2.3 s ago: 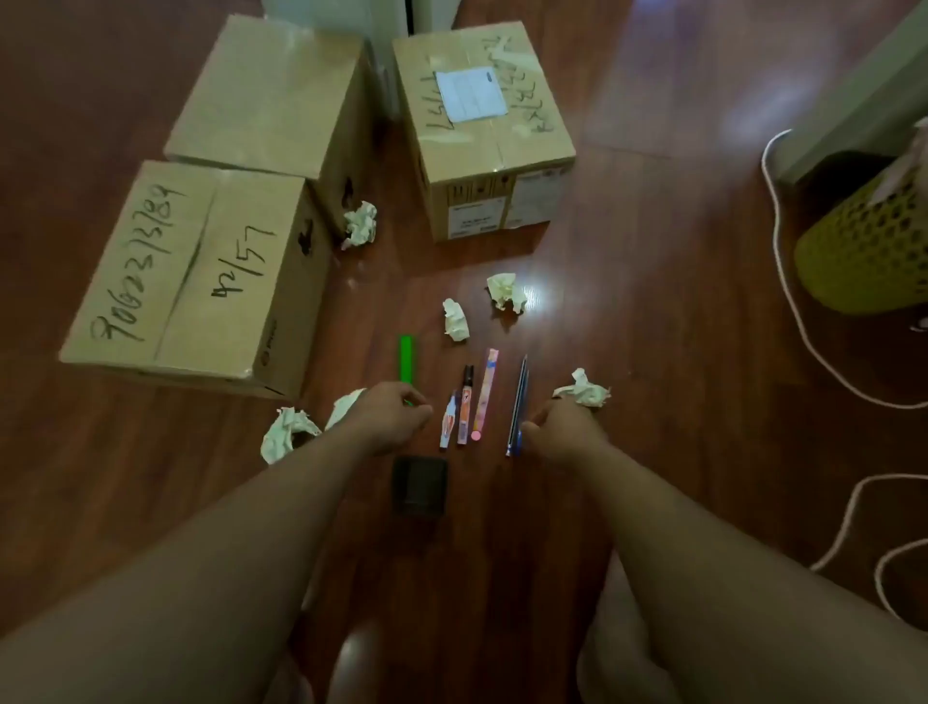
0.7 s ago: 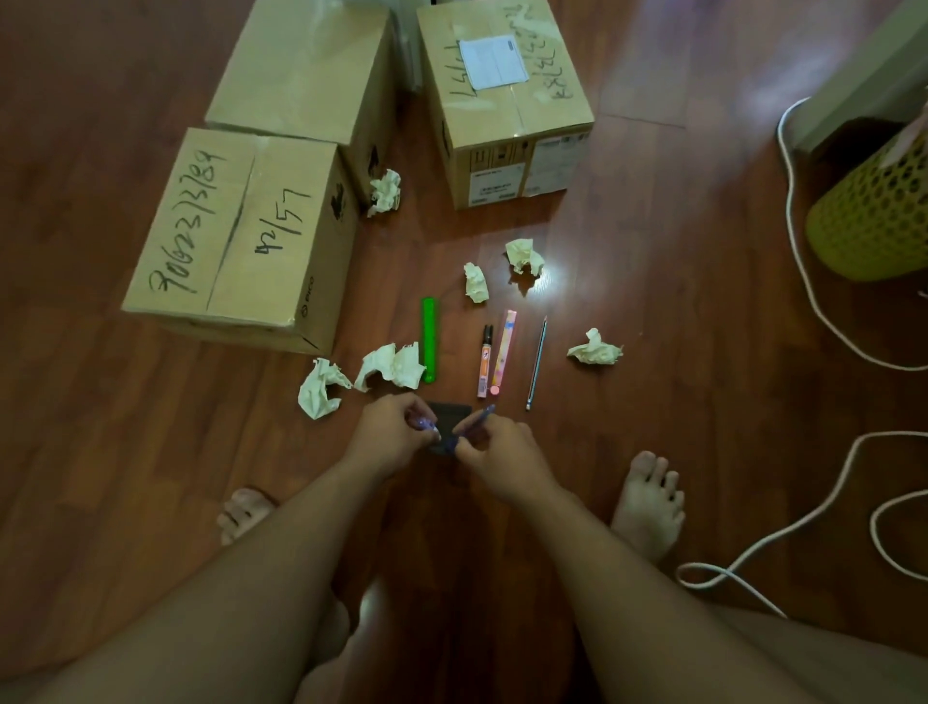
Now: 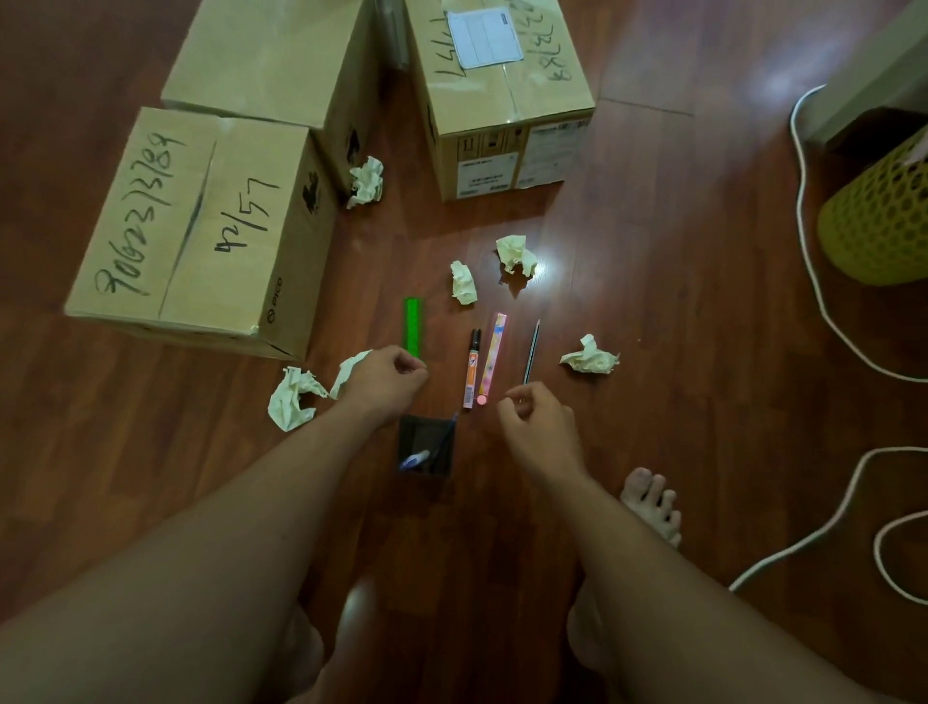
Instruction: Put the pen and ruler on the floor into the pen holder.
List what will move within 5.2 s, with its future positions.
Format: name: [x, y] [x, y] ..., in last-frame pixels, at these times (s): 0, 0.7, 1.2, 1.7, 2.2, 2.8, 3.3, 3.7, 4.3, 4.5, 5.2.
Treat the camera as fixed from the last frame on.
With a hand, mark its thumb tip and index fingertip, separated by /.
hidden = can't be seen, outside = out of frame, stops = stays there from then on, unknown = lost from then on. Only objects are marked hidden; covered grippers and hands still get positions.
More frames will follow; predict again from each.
orange marker with black cap: [471, 369] [471, 369] [442, 340] [412, 404] [426, 434] [433, 438] [433, 438] [433, 438] hidden hidden hidden
blue striped pencil: [531, 357] [525, 367] [539, 371] [476, 429] [448, 435] stops
green ruler: [412, 332] [412, 332] [412, 332] [412, 332] [412, 332] [412, 332] [413, 343] [435, 347] [392, 318] [371, 354] [416, 430]
pink patterned ruler: [492, 359] [492, 359] [492, 359] [492, 359] [492, 359] [492, 359] [484, 373] [483, 376] [488, 336] [473, 348] [440, 466]
left hand: [421, 368]/[420, 370] [478, 376]/[459, 376] [453, 355]/[441, 340] [414, 440]/[409, 418] [414, 430]/[411, 409] [425, 351]/[409, 285] [404, 354]/[401, 295] [419, 338]/[406, 311] [378, 306]/[380, 294] [355, 337]/[356, 327] [419, 435]/[403, 413]
right hand: [509, 400]/[507, 398] [508, 406]/[522, 417] [493, 389]/[499, 393] [451, 452]/[442, 451] [468, 395]/[461, 398] [464, 358]/[505, 321] [481, 363]/[511, 314] [475, 350]/[506, 335] [489, 306]/[510, 281] [485, 312]/[486, 316] [491, 403]/[481, 415]

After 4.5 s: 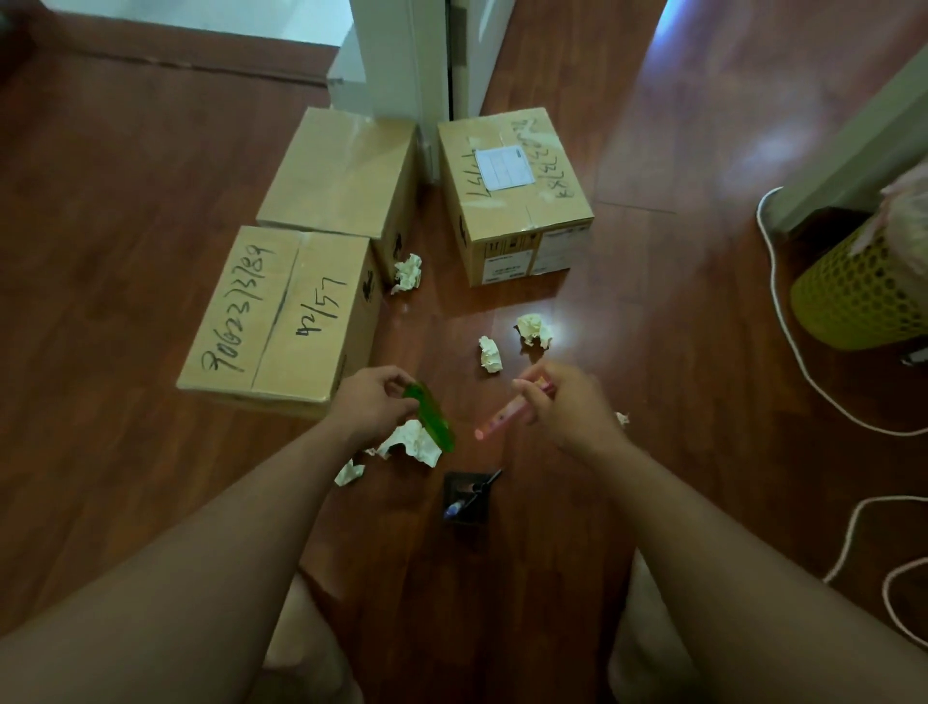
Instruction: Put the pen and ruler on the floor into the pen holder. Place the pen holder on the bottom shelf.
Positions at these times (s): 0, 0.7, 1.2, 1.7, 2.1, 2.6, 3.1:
white and blue correction pen: [454, 508] [454, 508] [454, 508] [448, 504] [457, 409] hidden hidden
blue striped pencil: [484, 485] [484, 485] [484, 485] [488, 468] [502, 365] hidden hidden
green ruler: [431, 417] [465, 480] [467, 483] [463, 480] [475, 383] hidden hidden
pink patterned ruler: [510, 411] [483, 512] [483, 512] [475, 500] [490, 393] hidden hidden
black square pen holder: [465, 498] [465, 498] [465, 498] [463, 490] [476, 391] hidden hidden
left hand: [414, 403]/[414, 395] [468, 484]/[451, 466] [445, 527]/[441, 457] [440, 521]/[455, 460] [453, 419]/[462, 362] unknown
right hand: [520, 382]/[521, 386] [527, 456]/[518, 466] [508, 516]/[508, 477] [476, 523]/[474, 459] [491, 416]/[486, 365] unknown

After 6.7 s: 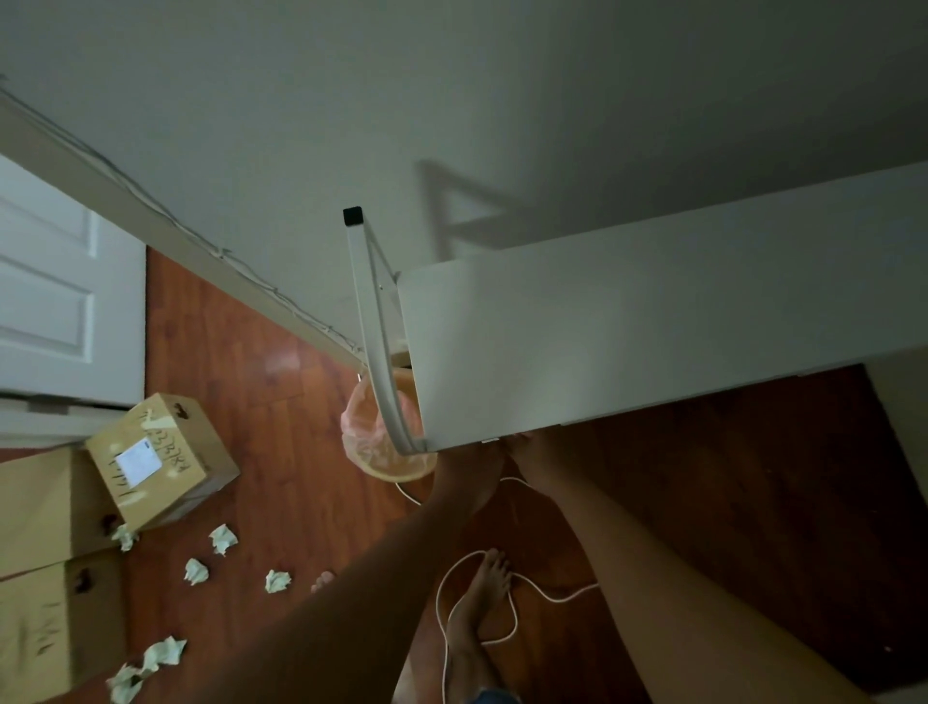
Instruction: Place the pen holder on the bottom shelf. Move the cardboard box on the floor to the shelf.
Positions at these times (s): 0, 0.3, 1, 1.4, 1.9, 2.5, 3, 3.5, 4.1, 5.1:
cardboard box with white label: [160, 462] [160, 462] [160, 462] [160, 462] [160, 462] [160, 462] [160, 462] [160, 462] [139, 488] outside

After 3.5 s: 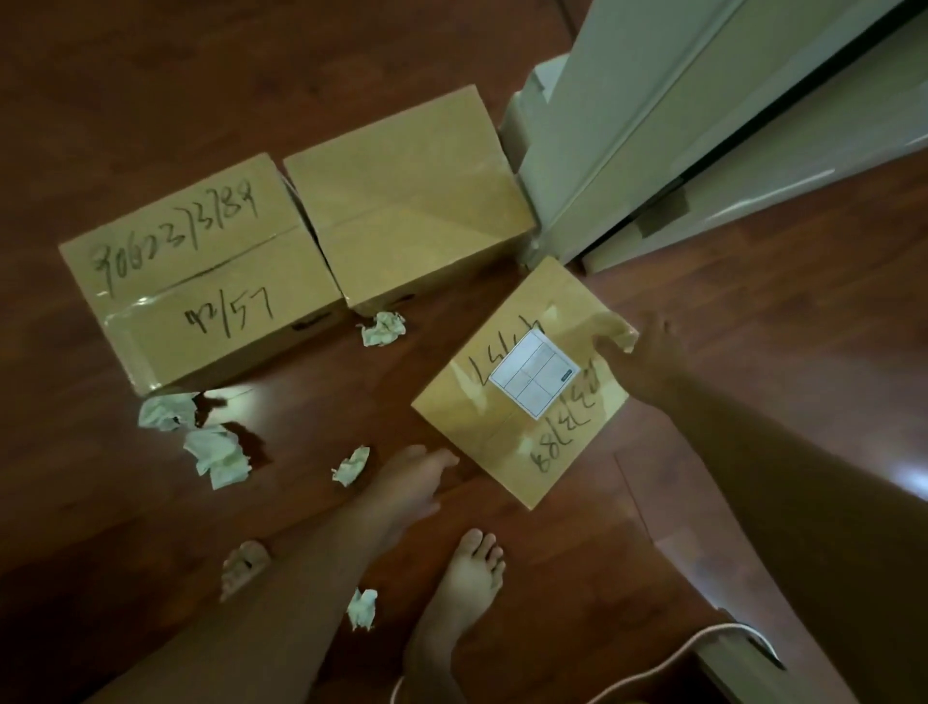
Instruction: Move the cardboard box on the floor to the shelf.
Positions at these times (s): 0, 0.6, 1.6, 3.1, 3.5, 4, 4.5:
cardboard box with white label: [529, 382] [508, 429] hidden hidden hidden hidden hidden
left hand: [455, 457]/[444, 452] [417, 441]/[425, 437] unknown
right hand: [594, 342]/[640, 327] [580, 401]/[596, 428] unknown

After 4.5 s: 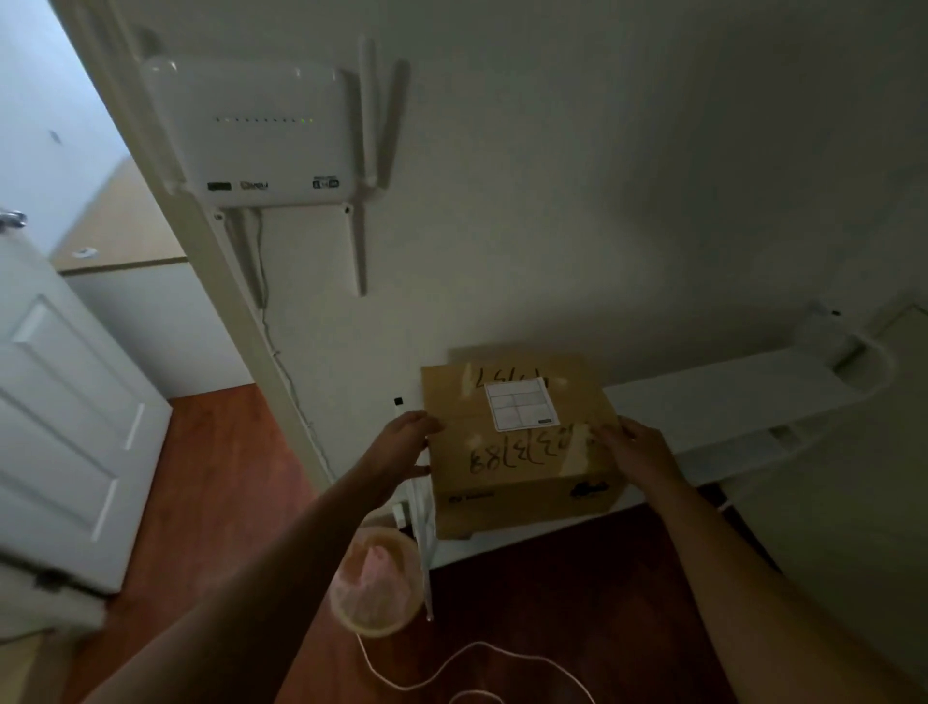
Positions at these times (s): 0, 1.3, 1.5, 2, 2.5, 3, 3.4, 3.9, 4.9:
cardboard box with white label: [522, 443] [491, 414] stops
left hand: [443, 422]/[447, 420] [223, 520]/[213, 505] [31, 654]/[45, 622] outside unknown
right hand: [595, 421]/[605, 420] [383, 427]/[395, 403] [271, 487]/[290, 451] outside outside outside outside outside outside

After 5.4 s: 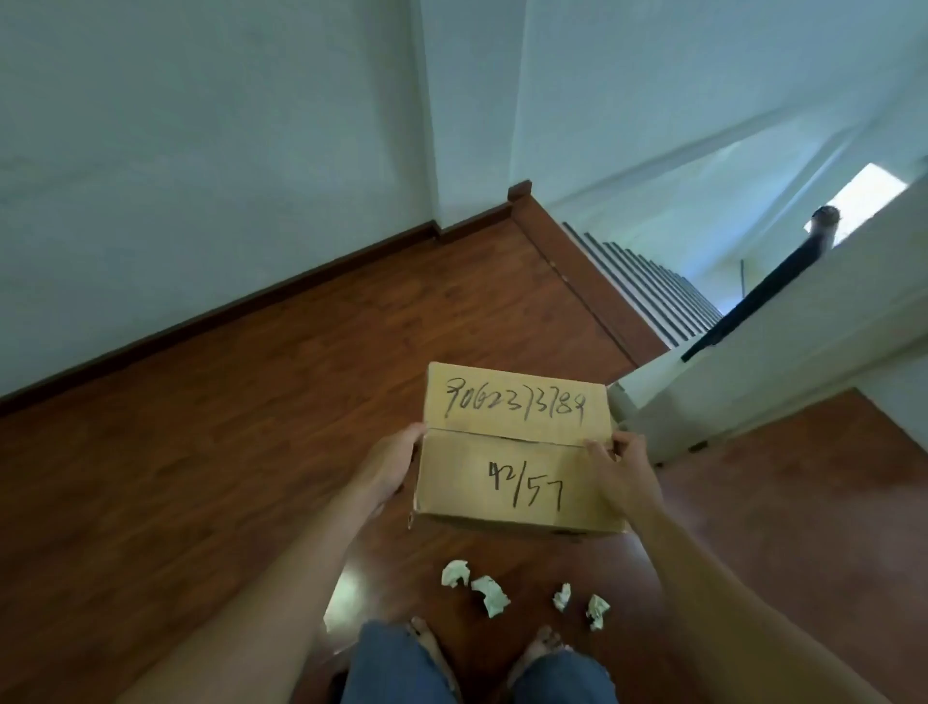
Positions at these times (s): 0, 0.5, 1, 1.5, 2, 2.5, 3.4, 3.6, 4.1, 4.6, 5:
cardboard box with handwritten numbers: [518, 447] [634, 500] outside outside hidden hidden hidden hidden hidden hidden hidden
left hand: [426, 419]/[446, 433] [505, 416]/[532, 468] [729, 617]/[683, 604] outside unknown
right hand: [589, 442]/[609, 440] [809, 552]/[819, 533] outside unknown

